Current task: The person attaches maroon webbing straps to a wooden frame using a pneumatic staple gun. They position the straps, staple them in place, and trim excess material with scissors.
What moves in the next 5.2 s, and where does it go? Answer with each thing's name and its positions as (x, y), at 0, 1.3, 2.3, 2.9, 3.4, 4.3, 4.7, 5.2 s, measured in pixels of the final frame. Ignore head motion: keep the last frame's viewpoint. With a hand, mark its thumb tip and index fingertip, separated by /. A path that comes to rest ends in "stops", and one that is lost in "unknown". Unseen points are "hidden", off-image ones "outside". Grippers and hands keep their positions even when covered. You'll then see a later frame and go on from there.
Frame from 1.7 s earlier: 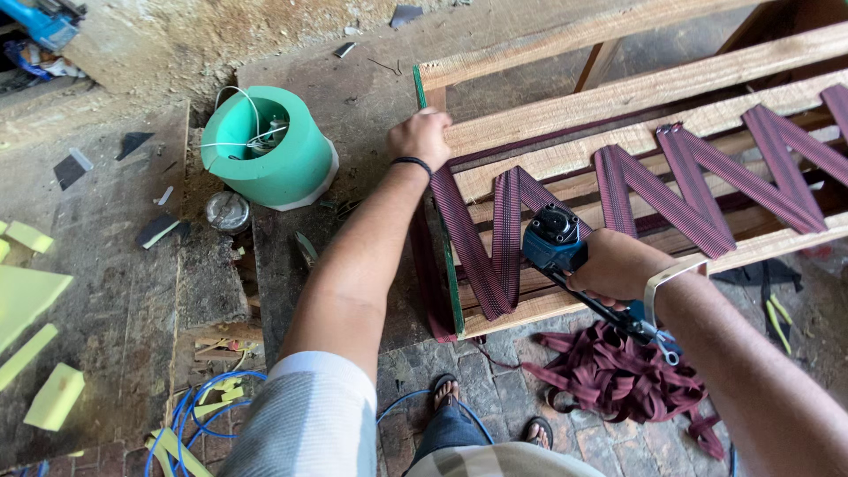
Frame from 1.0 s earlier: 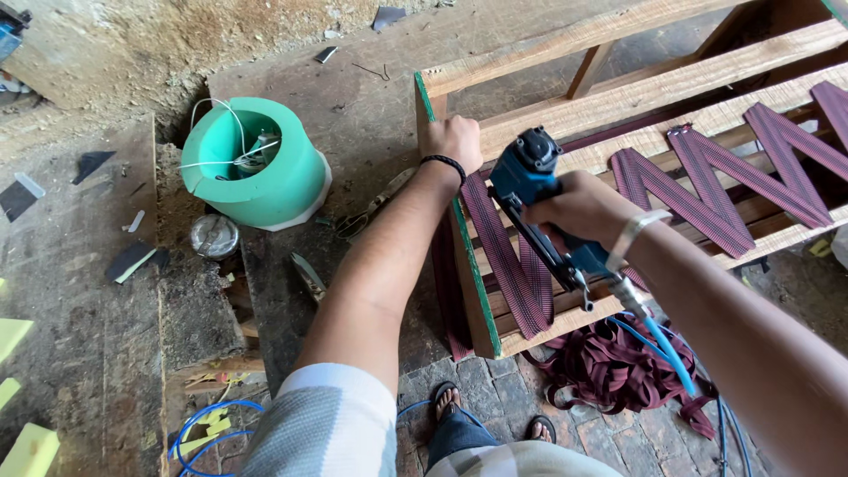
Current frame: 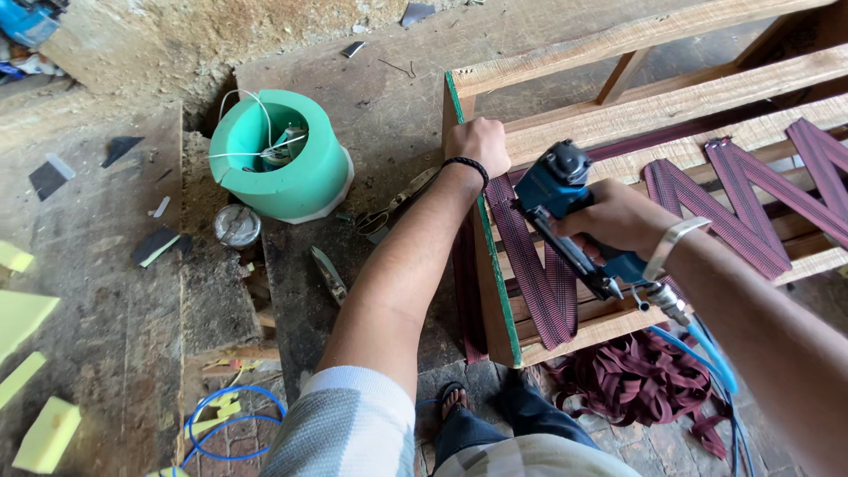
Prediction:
blue pneumatic staple gun: (576, 212) (668, 159) stops
large metal scissors: (401, 205) (401, 205) (474, 223) (603, 214) (569, 202) (547, 201) (551, 198) (515, 232)
maroon webbing strap end: (468, 291) (477, 274) (477, 274) (475, 250) (476, 263) (472, 267) (466, 273) (428, 268)
left hand: (494, 152)/(490, 152) (395, 265)/(380, 251) (505, 217)/(501, 222) (495, 224)/(469, 218) (502, 177)/(497, 187) (499, 179)/(495, 188) (488, 183)/(485, 192) (383, 178)/(378, 183)
right hand: (557, 233)/(567, 237) (523, 265)/(526, 209) (515, 300)/(498, 285) (647, 255)/(667, 231) (616, 233)/(625, 202) (610, 210)/(616, 194) (606, 206)/(607, 192) (530, 272)/(535, 287)

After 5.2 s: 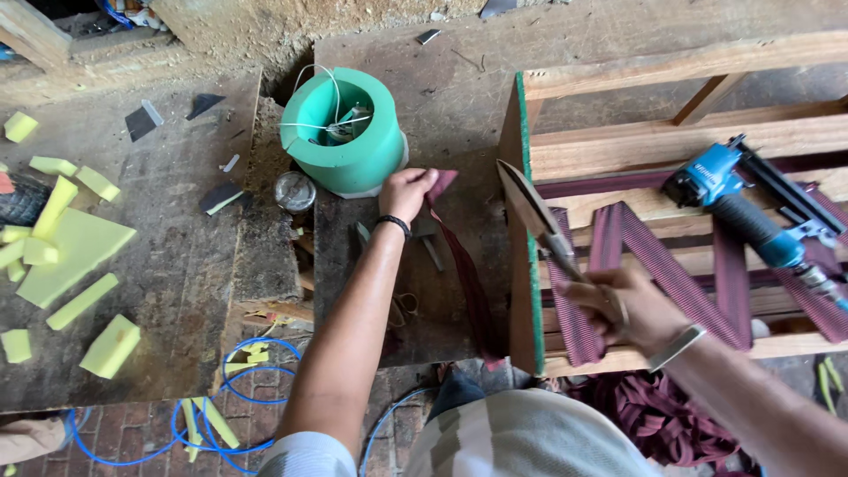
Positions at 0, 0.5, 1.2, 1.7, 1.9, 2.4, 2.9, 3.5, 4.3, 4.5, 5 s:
blue pneumatic staple gun: (735, 196) (735, 196) (735, 196) (749, 204) outside outside outside outside hidden hidden hidden
wooden frame with zigzag maroon webbing: (696, 205) (696, 205) (696, 205) (696, 205) (696, 205) (696, 205) (696, 205) (751, 205) (709, 208) (708, 213) (619, 375)
large metal scissors: (556, 245) (450, 271) (509, 309) (509, 309) (509, 309) (509, 309) (509, 309) (509, 309) (509, 309) (509, 309) hidden
maroon webbing strap end: (464, 265) (431, 232) (449, 231) stops
left hand: (434, 172)/(429, 175) (419, 191)/(419, 190) (570, 178)/(568, 151) (713, 208)/(702, 178) (737, 198)/(721, 172) outside/(846, 182) outside/(836, 211) (811, 331)/(743, 335) (825, 360)/(758, 333) (822, 364)/(756, 340) outside
right hand: (565, 288)/(567, 304) (426, 296)/(431, 301) (726, 239)/(771, 202) (747, 262)/(783, 230) (840, 263)/outside outside outside outside (763, 193)/(776, 184) (768, 192)/(764, 173) (698, 342)/(685, 303)

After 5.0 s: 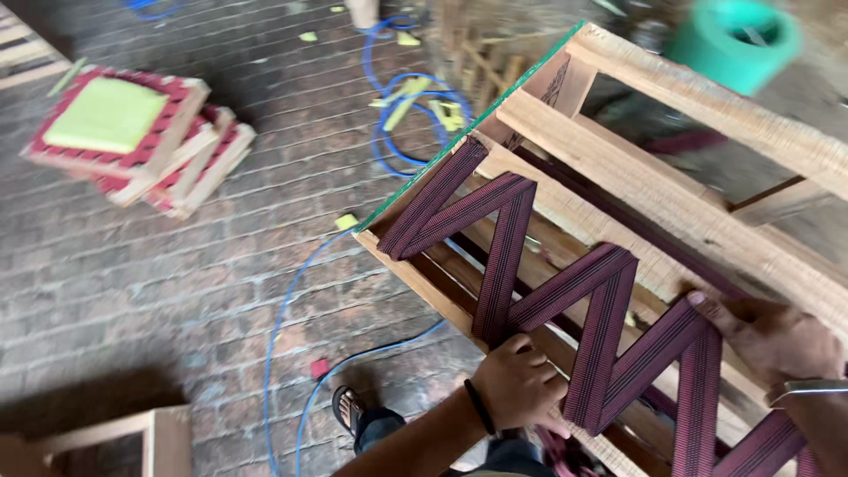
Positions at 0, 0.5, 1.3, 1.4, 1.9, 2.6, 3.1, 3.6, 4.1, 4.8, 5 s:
wooden frame with zigzag maroon webbing: (636, 258) (299, 216) (138, 254) (120, 259) (94, 297) (95, 272) (65, 266) (90, 348) stops
left hand: (562, 444)/(550, 388) (219, 362)/(198, 333) (76, 264)/(76, 279) (68, 260)/(69, 272) (29, 292)/(30, 290) (72, 266)/(60, 253) (168, 219)/(169, 219) (111, 53)/(115, 53) outside outside outside
right hand: (702, 313)/(724, 320) (306, 206)/(348, 214) (97, 226)/(131, 225) (78, 224)/(103, 220) (130, 258)/(128, 236) (110, 229)/(108, 204) (138, 186)/(155, 188) (82, 40)/(92, 46) outside outside outside

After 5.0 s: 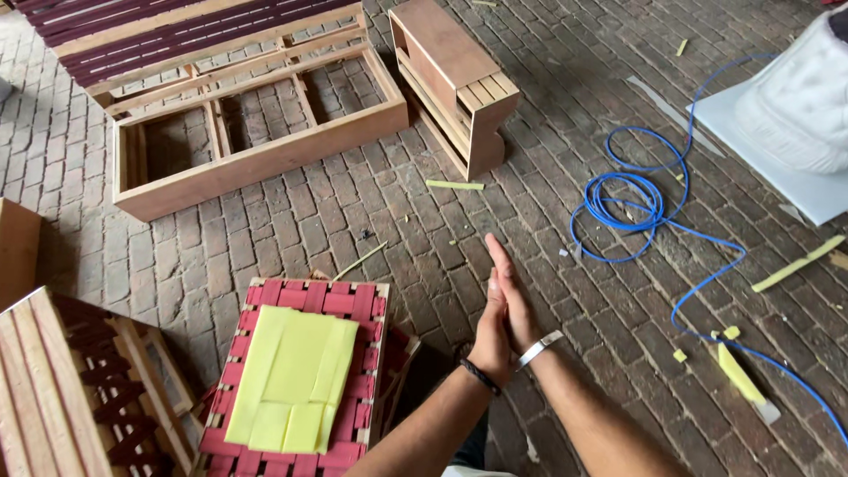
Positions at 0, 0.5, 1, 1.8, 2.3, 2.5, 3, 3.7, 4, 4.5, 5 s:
L-shaped plywood panel: (444, 42) (444, 42) (444, 42) (449, 53) (423, 57) (383, 66) (360, 71) stops
bare slatted wooden frame: (453, 99) (453, 99) (453, 99) (453, 99) (453, 99) (453, 99) (453, 99) (469, 94) (457, 99) (434, 104) (434, 101)
left hand: (489, 283)/(505, 267) (508, 99)/(507, 106) (476, 59)/(481, 66) (460, 93)/(450, 105) (401, 106)/(400, 119) (388, 111)/(392, 122) (378, 129)/(378, 135) (426, 111)/(428, 117) (474, 104)/(451, 116) (454, 116)/(430, 127) (456, 114)/(431, 123)
right hand: (505, 269)/(491, 236) (515, 99)/(504, 98) (482, 64)/(487, 62) (478, 72)/(498, 67) (428, 90)/(435, 92) (398, 69)/(405, 72) (376, 78)/(371, 77) (485, 60)/(497, 61) (480, 73)/(490, 85) (461, 72)/(473, 76) (464, 48)/(464, 64)

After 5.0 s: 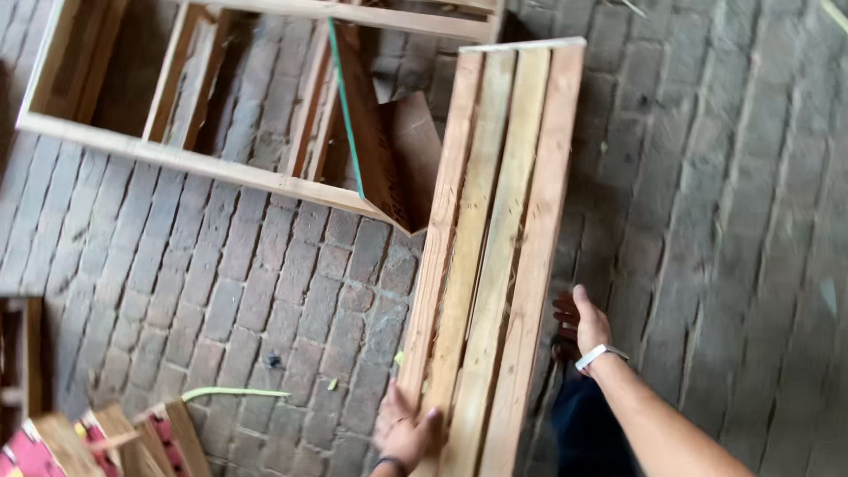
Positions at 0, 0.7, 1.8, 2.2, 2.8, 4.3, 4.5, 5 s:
bare slatted wooden frame: (493, 258) (533, 271) outside outside outside outside outside outside
left hand: (437, 411)/(390, 381) (403, 421)/(412, 433) outside outside outside outside outside outside
right hand: (579, 291)/(559, 303) (577, 202)/(539, 206) outside outside outside outside outside outside

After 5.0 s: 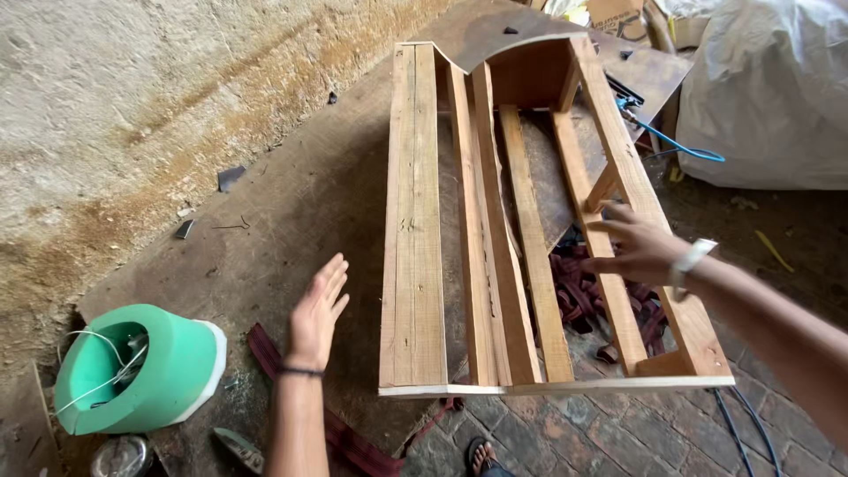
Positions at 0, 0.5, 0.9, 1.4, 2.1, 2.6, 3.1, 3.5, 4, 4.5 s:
bare slatted wooden frame: (530, 225) (529, 223) (485, 226) (492, 223) (531, 219) (512, 221) (509, 217) (505, 222) (522, 222) (522, 222)
long wood splinter: hidden hidden (654, 234) (654, 234) (654, 234) (477, 217) (517, 194) (591, 182) (617, 173) outside
left hand: (322, 277)/(336, 259) (474, 355)/(404, 377) (371, 363)/(288, 371) (585, 383)/(548, 361) (502, 415)/(476, 385) (445, 253)/(413, 256) (463, 259)/(458, 262) (484, 266)/(485, 271) (524, 279)/(536, 276) (750, 357)/(749, 355)
right hand: (586, 264)/(588, 224) (628, 252)/(626, 240) (546, 294)/(561, 278) (523, 255)/(533, 245) (505, 298)/(531, 292) (508, 291)/(538, 294) (512, 292)/(538, 293) (510, 294)/(537, 293) (556, 270)/(539, 266) (774, 334)/(760, 335)

